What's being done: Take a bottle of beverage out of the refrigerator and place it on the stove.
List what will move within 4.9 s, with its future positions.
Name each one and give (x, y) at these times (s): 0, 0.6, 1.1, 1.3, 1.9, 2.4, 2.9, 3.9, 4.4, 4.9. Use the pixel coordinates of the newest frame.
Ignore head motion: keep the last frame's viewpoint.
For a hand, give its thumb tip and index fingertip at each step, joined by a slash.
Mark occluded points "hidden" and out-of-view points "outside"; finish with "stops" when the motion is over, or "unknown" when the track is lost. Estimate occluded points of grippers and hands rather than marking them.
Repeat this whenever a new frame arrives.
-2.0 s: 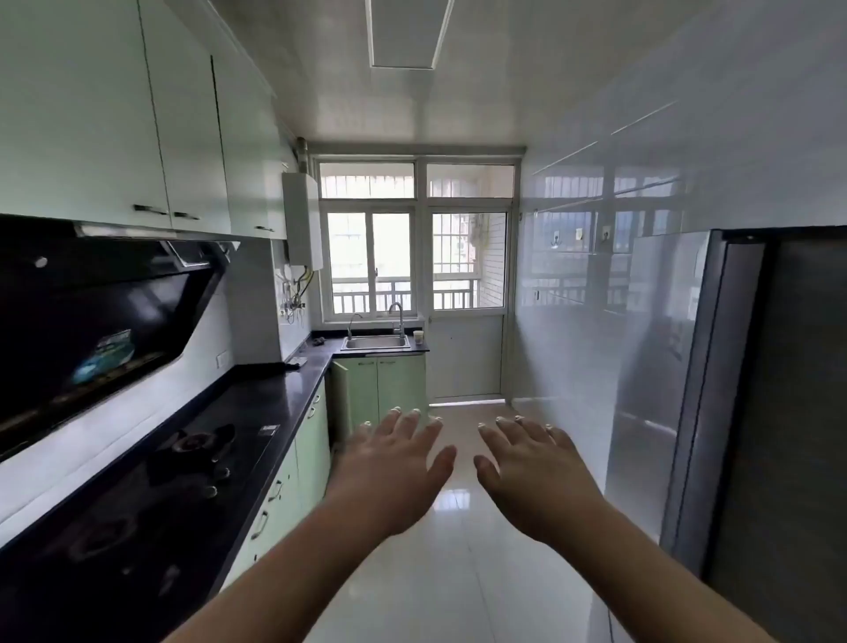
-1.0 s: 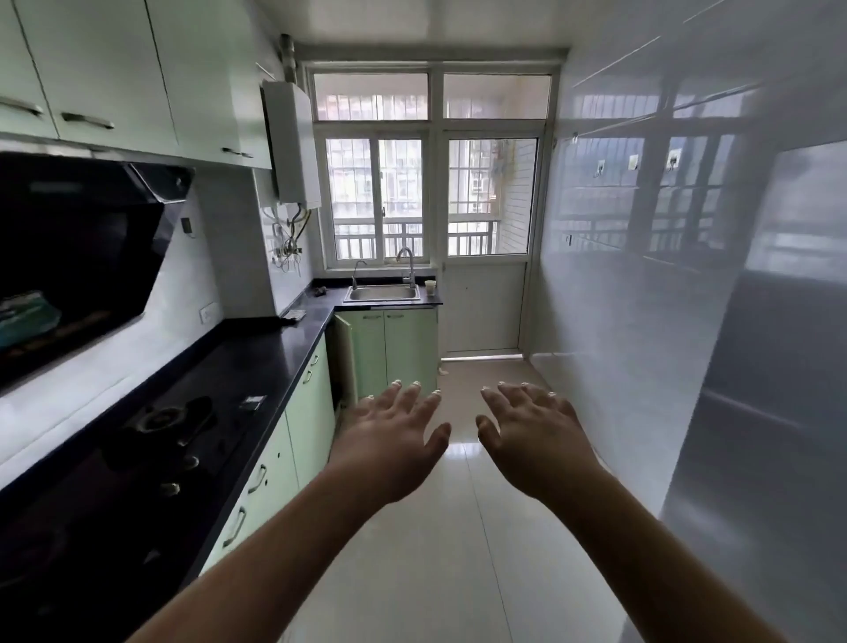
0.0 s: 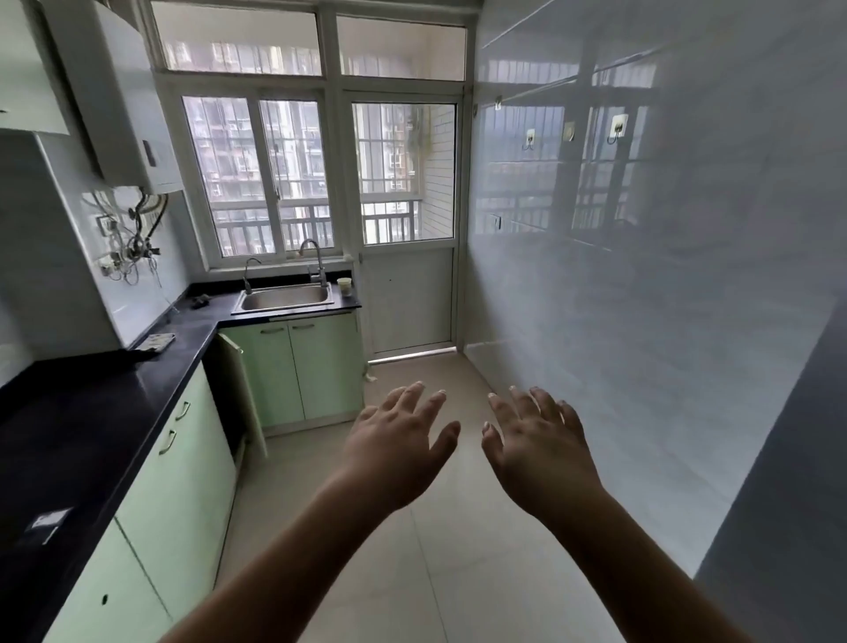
dark gray upper refrigerator door: (798, 517) (798, 517) (798, 517) (798, 517) (798, 517) (798, 517) outside outside outside hidden
left hand: (458, 420)/(443, 379) (436, 336)/(435, 314) (531, 333)/(539, 316) (576, 329)/(596, 320) (656, 349)/(690, 350) (653, 361)/(712, 371) (685, 414)/(734, 393) (649, 483)/(693, 453) (555, 513)/(608, 481) (456, 531)/(499, 526)
right hand: (489, 420)/(490, 385) (460, 343)/(471, 327) (559, 345)/(575, 333) (609, 350)/(630, 338) (682, 366)/(717, 358) (704, 373)/(753, 364) (745, 393)/(796, 390) (706, 405)/(729, 412) (595, 454)/(602, 446) (488, 462)/(526, 467)

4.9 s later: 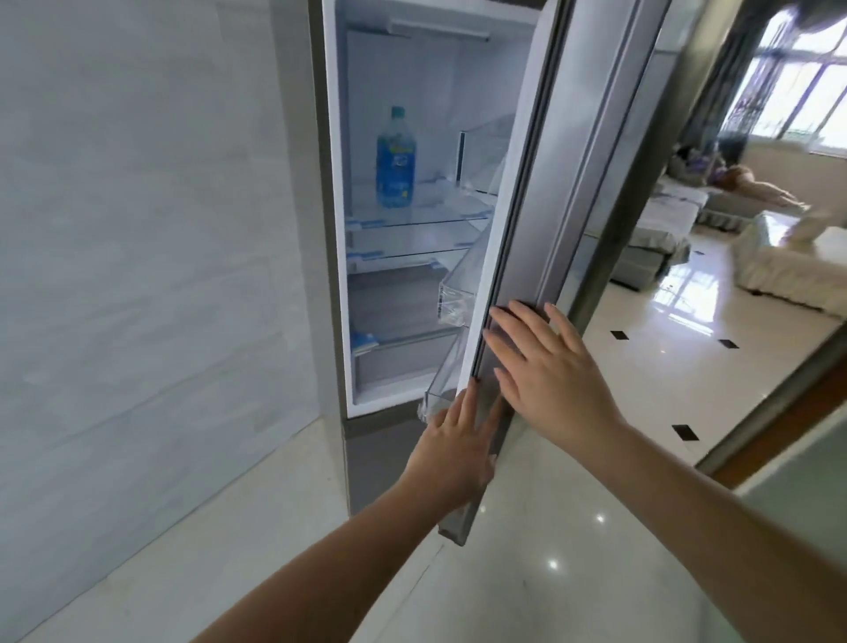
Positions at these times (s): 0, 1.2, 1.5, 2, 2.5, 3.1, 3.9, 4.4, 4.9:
dark gray upper refrigerator door: (556, 225) (657, 248) stops
left hand: (498, 450)/(500, 386) (634, 349)/(642, 292) (667, 335)/(685, 288) (689, 323)/(710, 276) (679, 306)/(687, 264) (574, 256)/(566, 215) (436, 197)/(421, 163) (411, 191)/(392, 161) (406, 155)/(389, 154)
right hand: (498, 364)/(495, 327) (689, 360)/(701, 327) (719, 359)/(747, 322) (750, 335)/(777, 298) (765, 326)/(784, 295) (646, 273)/(651, 252) (467, 199)/(470, 189) (432, 179)/(434, 168) (426, 179)/(426, 174)

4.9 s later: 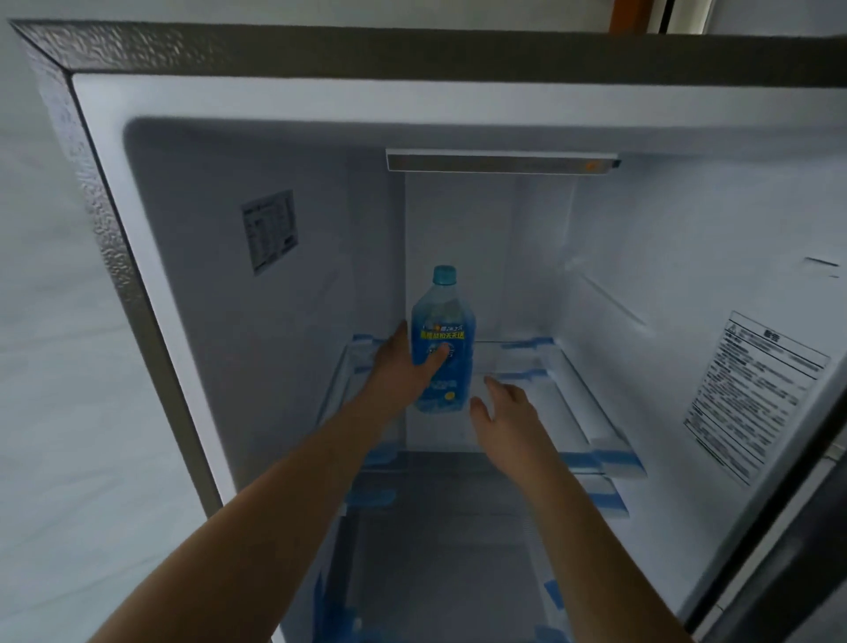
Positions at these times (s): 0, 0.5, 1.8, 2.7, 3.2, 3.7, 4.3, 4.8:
blue beverage bottle with teal cap: (442, 342) (443, 342) (434, 415) outside outside hidden hidden hidden
left hand: (448, 343)/(427, 332) (464, 345)/(460, 326) (440, 438)/(426, 369) outside/(242, 622) unknown
right hand: (474, 395)/(485, 374) (504, 372)/(507, 370) (478, 452)/(461, 463) outside outside unknown

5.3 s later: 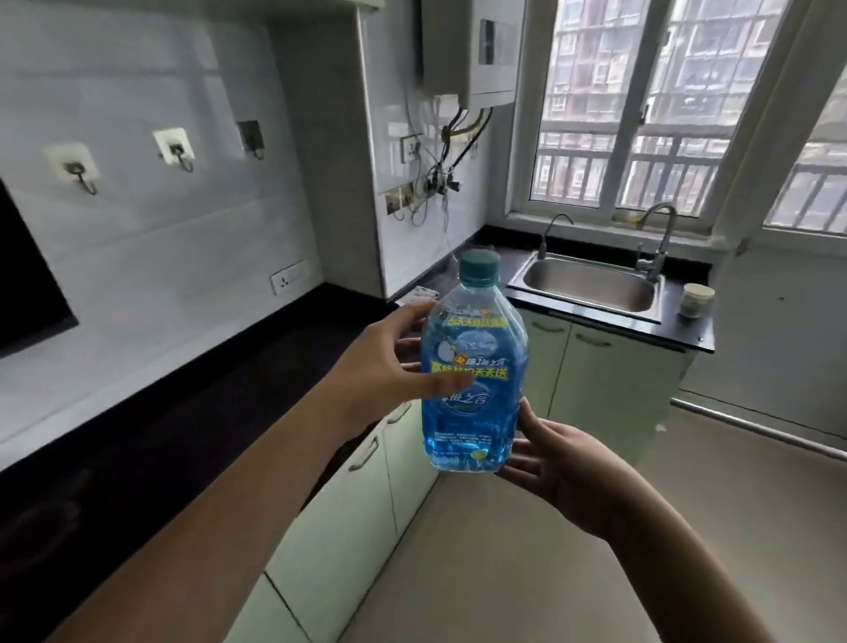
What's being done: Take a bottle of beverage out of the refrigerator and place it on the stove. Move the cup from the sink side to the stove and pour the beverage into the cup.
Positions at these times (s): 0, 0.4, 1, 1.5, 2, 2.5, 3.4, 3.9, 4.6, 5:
blue beverage bottle with teal cap: (472, 367) (314, 392) (202, 430) (211, 443) (214, 442) (201, 444) stops
left hand: (473, 383)/(453, 312) (277, 403)/(264, 345) (158, 435)/(138, 395) (195, 430)/(164, 410) (208, 431)/(174, 413) (199, 442)/(168, 416) (205, 460)/(186, 472) (167, 511)/(146, 517) outside unknown
right hand: (517, 404)/(485, 424) (337, 407)/(324, 434) (216, 426)/(210, 450) (233, 425)/(221, 439) (230, 432)/(224, 422) (225, 413)/(217, 431) (222, 426)/(223, 439) (183, 467)/(190, 467) outside outside

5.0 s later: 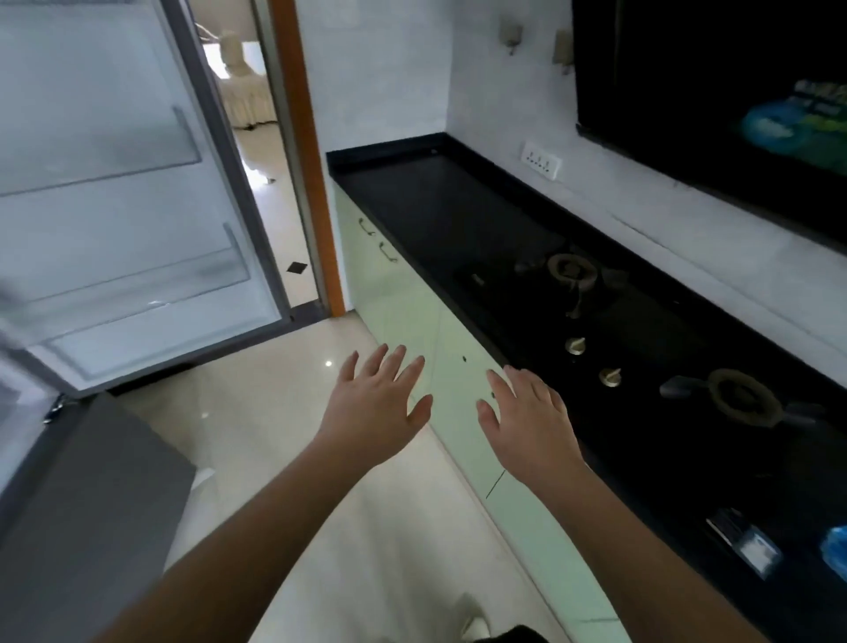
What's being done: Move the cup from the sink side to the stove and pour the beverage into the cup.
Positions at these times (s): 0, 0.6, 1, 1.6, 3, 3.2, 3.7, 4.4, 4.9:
dark gray upper refrigerator door: (126, 199) (126, 199) (126, 199) (126, 199) (42, 108) (12, 132) outside outside outside
left hand: (432, 392)/(423, 348) (338, 335)/(317, 307) (247, 298)/(220, 272) (181, 286)/(166, 261) (215, 314)/(181, 290) (206, 342)/(174, 315) (129, 402)/(74, 387) outside outside
right hand: (481, 397)/(492, 366) (385, 326)/(384, 301) (289, 289)/(288, 263) (208, 281)/(218, 258) (220, 303)/(221, 282) (214, 333)/(211, 309) (178, 362)/(156, 315) (54, 480)/outside outside

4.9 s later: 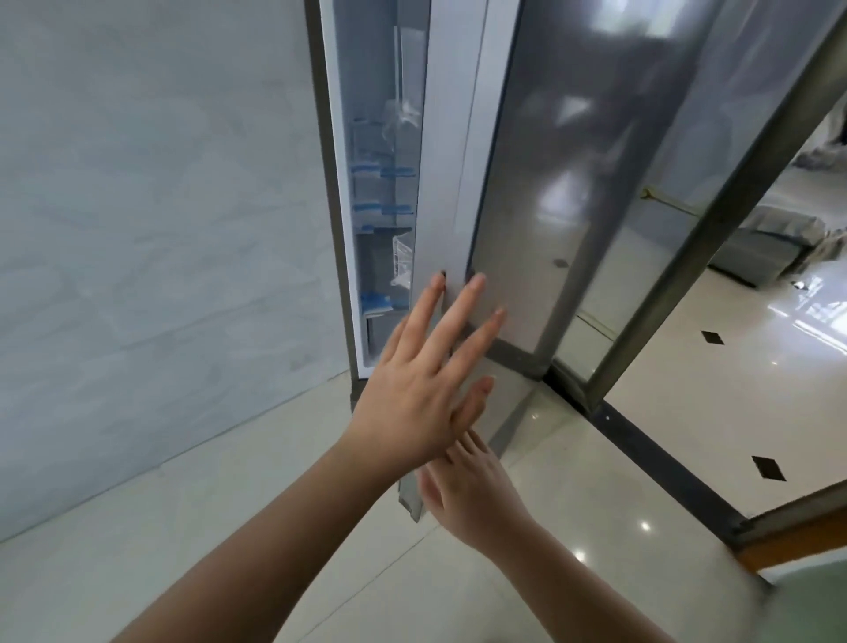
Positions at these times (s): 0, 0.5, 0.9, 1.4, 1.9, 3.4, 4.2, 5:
dark gray upper refrigerator door: (556, 199) (525, 168) (499, 152) (468, 126) (458, 115) (476, 168) (476, 168) hidden
left hand: (486, 371)/(490, 301) (420, 295)/(408, 237) (388, 284)/(383, 211) (370, 257)/(359, 191) (367, 231)/(352, 180) (317, 352)/(261, 317) unknown
right hand: (422, 459)/(412, 426) (450, 348)/(457, 293) (427, 313)/(431, 258) (413, 284)/(419, 233) (407, 267)/(414, 216) (347, 335)/(333, 297) outside unknown

